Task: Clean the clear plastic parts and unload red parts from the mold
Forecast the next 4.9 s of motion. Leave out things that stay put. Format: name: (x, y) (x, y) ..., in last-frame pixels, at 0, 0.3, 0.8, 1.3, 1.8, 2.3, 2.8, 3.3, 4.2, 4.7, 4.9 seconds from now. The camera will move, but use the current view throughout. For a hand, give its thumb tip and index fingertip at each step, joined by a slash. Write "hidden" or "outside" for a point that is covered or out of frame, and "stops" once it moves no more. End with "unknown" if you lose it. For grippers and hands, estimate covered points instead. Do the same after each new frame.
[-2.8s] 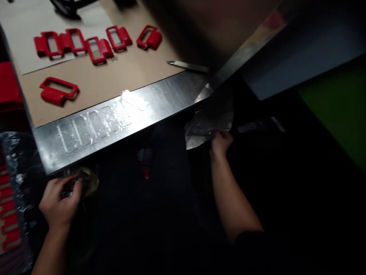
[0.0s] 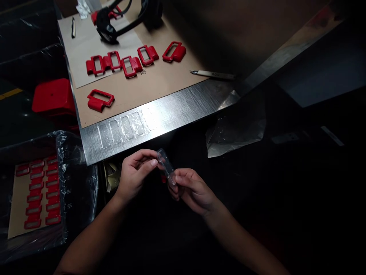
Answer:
clear plastic part: (166, 166) (166, 168) (170, 172) (165, 168) (171, 162) (170, 163) (172, 163) (167, 163) (100, 176) (100, 176) (98, 173)
clear protective film: hidden hidden hidden hidden (181, 189) (183, 196) (185, 199) (179, 190) (208, 152) hidden hidden
left hand: (156, 160)/(158, 155) (159, 164)/(160, 164) (161, 164)/(164, 167) (153, 158)/(151, 152) (178, 204)/(179, 203) (179, 214)/(180, 216) (176, 211)/(175, 213) (171, 196)/(170, 195) (107, 177)/(99, 170) (109, 175)/(102, 166) (103, 174)/(98, 167)
right hand: (174, 176)/(176, 186) (176, 178)/(179, 188) (175, 187)/(174, 190) (173, 184)/(172, 186) (180, 175)/(180, 182) (178, 179)/(179, 184) (180, 178)/(180, 184) (178, 172)/(174, 176) (212, 145)/(212, 145) (232, 135)/(233, 134) (229, 133)/(229, 133)

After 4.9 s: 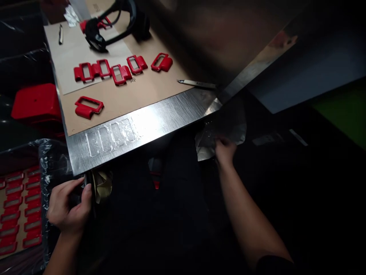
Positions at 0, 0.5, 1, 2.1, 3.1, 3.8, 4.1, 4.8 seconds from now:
clear plastic part: (137, 125) (154, 134) (174, 131) (149, 166) (154, 170) (152, 171) (151, 173) (155, 167)
clear plastic part: (93, 143) (106, 145) (102, 143) stops
clear plastic part: (105, 138) (117, 137) (112, 136) (113, 139) stops
clear plastic part: (116, 134) (129, 131) (123, 128) (124, 135) stops
left hand: (91, 183)/(85, 177) (154, 156)/(153, 134) (151, 152)/(148, 130) (149, 165)/(146, 163) (136, 163)/(140, 167) (141, 167)/(140, 171) (142, 165)/(142, 170) (138, 162)/(139, 157)
right hand: (215, 136)/(215, 136) (158, 140)/(156, 146) (175, 139)/(174, 147) (163, 181)/(159, 173) (162, 187)/(161, 199) (161, 185)/(162, 199) (159, 192)/(158, 203) (161, 186)/(157, 190)

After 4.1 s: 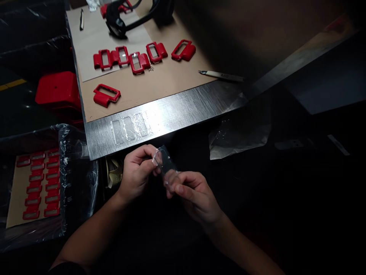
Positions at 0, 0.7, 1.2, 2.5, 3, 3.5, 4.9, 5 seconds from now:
clear plastic part: (166, 166) (170, 161) (174, 161) (174, 161) (173, 163) (172, 164) (100, 175) (102, 173)
clear protective film: hidden hidden (183, 175) (181, 200) (176, 196) (175, 196) (187, 163) (202, 155)
left hand: (159, 157)/(158, 162) (155, 153)/(155, 149) (185, 192)/(188, 187) (173, 212)/(175, 219) (167, 206)/(165, 209) (166, 204)/(164, 207) (111, 172)/(106, 164) (110, 169)/(107, 161)
right hand: (175, 185)/(174, 196) (176, 179)/(172, 183) (183, 176)/(179, 183) (182, 179)/(177, 185) (180, 181)/(177, 188) (179, 182)/(175, 187) (191, 155)/(188, 156) (207, 149)/(205, 149)

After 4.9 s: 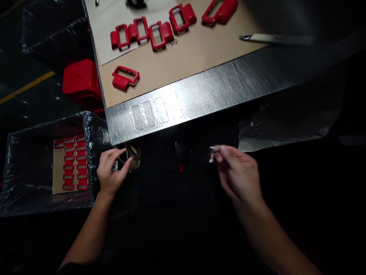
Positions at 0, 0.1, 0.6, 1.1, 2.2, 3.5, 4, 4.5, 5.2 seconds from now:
clear plastic part: (173, 105) (173, 105) (173, 105) (173, 105) (194, 150) (191, 160) (193, 156) (199, 153) (206, 155)
clear protective film: (214, 154) (235, 145) hidden hidden hidden hidden hidden hidden hidden
clear protective film: hidden hidden hidden hidden hidden hidden hidden (205, 169) (204, 180)
left hand: (130, 158)/(126, 150) (130, 156)/(127, 148) (133, 158)/(128, 145) (166, 141)/(163, 117) (184, 138)/(186, 146) (189, 154)/(187, 159) (179, 144)/(177, 141) (209, 190)/(213, 184) (196, 191)/(200, 191)
right hand: (220, 146)/(216, 146) (243, 139)/(239, 139) (276, 130)/(276, 129) (222, 119)/(212, 126) (198, 172)/(195, 172) (198, 175)/(196, 176) (199, 171)/(198, 179) (204, 167)/(205, 178) (209, 173)/(212, 185)

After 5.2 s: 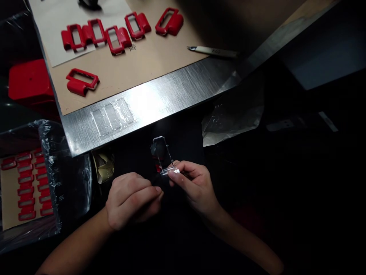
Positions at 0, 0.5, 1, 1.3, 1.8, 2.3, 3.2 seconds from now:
clear plastic part: (163, 154) (162, 154) (162, 154) (163, 154) (162, 154) (162, 154) (155, 184)
left hand: (159, 190)/(159, 189) (154, 183)/(152, 183) (153, 178)/(152, 179) (151, 178)/(150, 177) (150, 177)/(149, 177) (151, 176)/(149, 176) (146, 185)/(152, 170)
right hand: (168, 170)/(173, 181) (168, 172)/(172, 182) (169, 171)/(172, 182) (169, 172)/(173, 181) (167, 173)/(172, 182) (167, 173)/(172, 182) (165, 184)/(165, 194)

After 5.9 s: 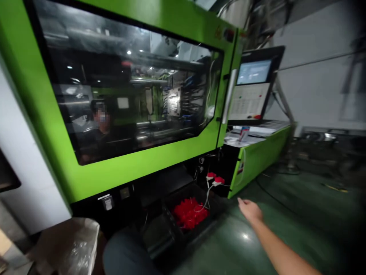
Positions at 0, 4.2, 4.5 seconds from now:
right hand: (239, 198)/(242, 205) (149, 100)/(147, 97) (149, 100)/(148, 97)

